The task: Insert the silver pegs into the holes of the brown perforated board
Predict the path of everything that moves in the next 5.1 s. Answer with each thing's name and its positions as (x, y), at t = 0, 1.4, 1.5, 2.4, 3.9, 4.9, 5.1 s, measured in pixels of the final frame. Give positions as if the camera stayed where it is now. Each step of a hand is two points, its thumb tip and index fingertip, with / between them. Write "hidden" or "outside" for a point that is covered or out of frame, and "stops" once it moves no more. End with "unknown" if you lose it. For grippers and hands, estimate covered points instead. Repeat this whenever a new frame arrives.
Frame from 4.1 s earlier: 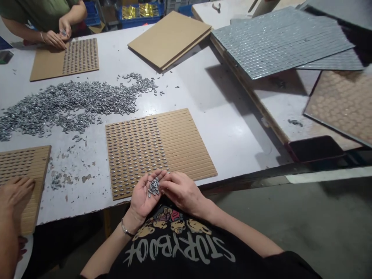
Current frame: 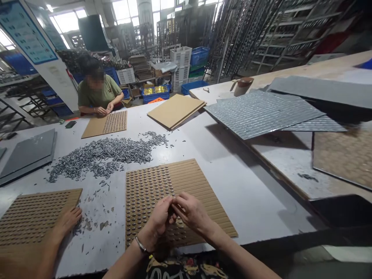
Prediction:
handful of silver pegs: (170, 212) (165, 182) (164, 180) hidden (163, 185) (162, 188) (167, 190)
left hand: (174, 196)/(174, 204) (165, 175)/(164, 175) (166, 173)/(165, 175) (166, 173)/(165, 176) (167, 178)/(165, 177) (168, 179)/(165, 179) (172, 181)/(169, 180)
right hand: (174, 204)/(174, 208) (173, 164)/(172, 164) (170, 170)/(169, 171) (173, 166)/(175, 170) (175, 168)/(174, 169) (170, 171)/(171, 176) (172, 179)/(173, 184)

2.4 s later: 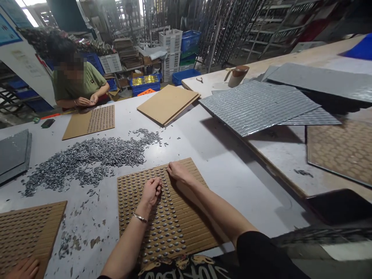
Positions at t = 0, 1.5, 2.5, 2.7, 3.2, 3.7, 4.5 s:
handful of silver pegs: hidden (159, 192) (157, 196) (163, 197) (157, 198) (157, 201) (158, 202)
left hand: (161, 178)/(160, 180) (162, 183)/(160, 183) (163, 186)/(160, 184) (168, 188)/(165, 185) (158, 188)/(158, 188) (159, 190)/(157, 193) (160, 190)/(158, 193)
right hand: (168, 168)/(170, 172) (170, 170)/(169, 171) (165, 176)/(166, 180) (167, 185)/(169, 189) (173, 172)/(171, 174) (169, 174)/(169, 174) (168, 171)/(170, 172)

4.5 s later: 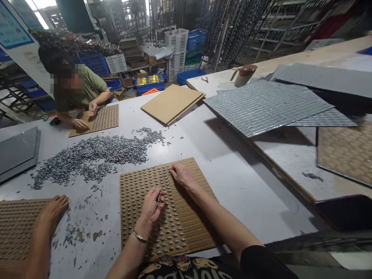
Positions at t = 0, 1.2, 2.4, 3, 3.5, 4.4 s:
handful of silver pegs: (159, 200) (158, 201) hidden (172, 228) (170, 222) (165, 211)
left hand: (161, 188)/(159, 191) (162, 189)/(160, 192) (170, 202)/(174, 207) (179, 221)/(177, 214) (175, 207)/(176, 209) (171, 200)/(170, 197)
right hand: (170, 169)/(172, 171) (170, 168)/(171, 169) (171, 211)/(170, 213) (184, 201)/(181, 198) (179, 179)/(177, 181) (172, 177)/(171, 178)

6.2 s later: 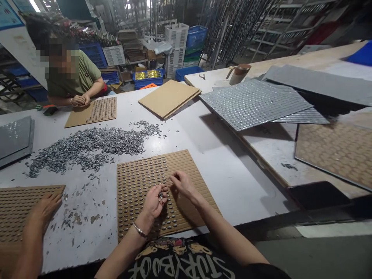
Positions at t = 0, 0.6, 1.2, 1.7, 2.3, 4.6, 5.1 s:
handful of silver pegs: (161, 196) (158, 199) (162, 204) (161, 202) (161, 208) (170, 243) (170, 244)
left hand: (164, 185)/(164, 187) (160, 187)/(161, 188) (163, 188)/(168, 196) (165, 189)/(165, 193) (166, 194)/(165, 198) (174, 228)/(174, 230) (175, 229)/(175, 232)
right hand: (170, 177)/(171, 181) (165, 177)/(164, 176) (166, 197)/(167, 200) (169, 182)/(168, 185) (168, 173)/(169, 175) unknown

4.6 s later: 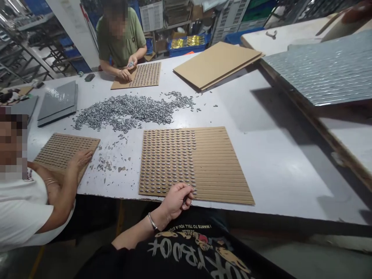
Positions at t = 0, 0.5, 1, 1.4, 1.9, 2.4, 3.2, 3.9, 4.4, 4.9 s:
handful of silver pegs: (186, 198) (186, 199) (177, 187) (181, 184) (182, 180) (183, 178) (184, 177) (182, 177) (183, 174) (191, 184)
left hand: (194, 187)/(192, 191) (194, 189)/(193, 192) (184, 174)/(185, 177) (184, 172)/(188, 175) (176, 166)/(187, 168) (175, 164)/(187, 166) (188, 171)/(186, 169) (185, 170)/(184, 169) (178, 161)/(186, 163) (192, 172)/(197, 174)

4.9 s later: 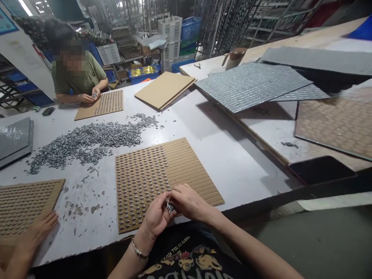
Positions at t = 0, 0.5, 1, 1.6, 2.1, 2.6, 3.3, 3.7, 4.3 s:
handful of silver pegs: (170, 206) (166, 205) (163, 204) (158, 205) (162, 208) (163, 209) (160, 206) stops
left hand: (167, 193)/(172, 193) (167, 195)/(166, 199) (166, 193)/(164, 195) (161, 194)/(160, 196) (160, 190)/(165, 191) (164, 194)/(168, 200) (165, 195)/(164, 197) stops
right hand: (173, 199)/(174, 202) (170, 196)/(168, 196) (169, 191)/(168, 195) (170, 167)/(169, 168) (163, 208)/(162, 207) (168, 195)/(168, 198) (174, 180)/(170, 181) (170, 170)/(170, 173) (170, 171)/(170, 174)

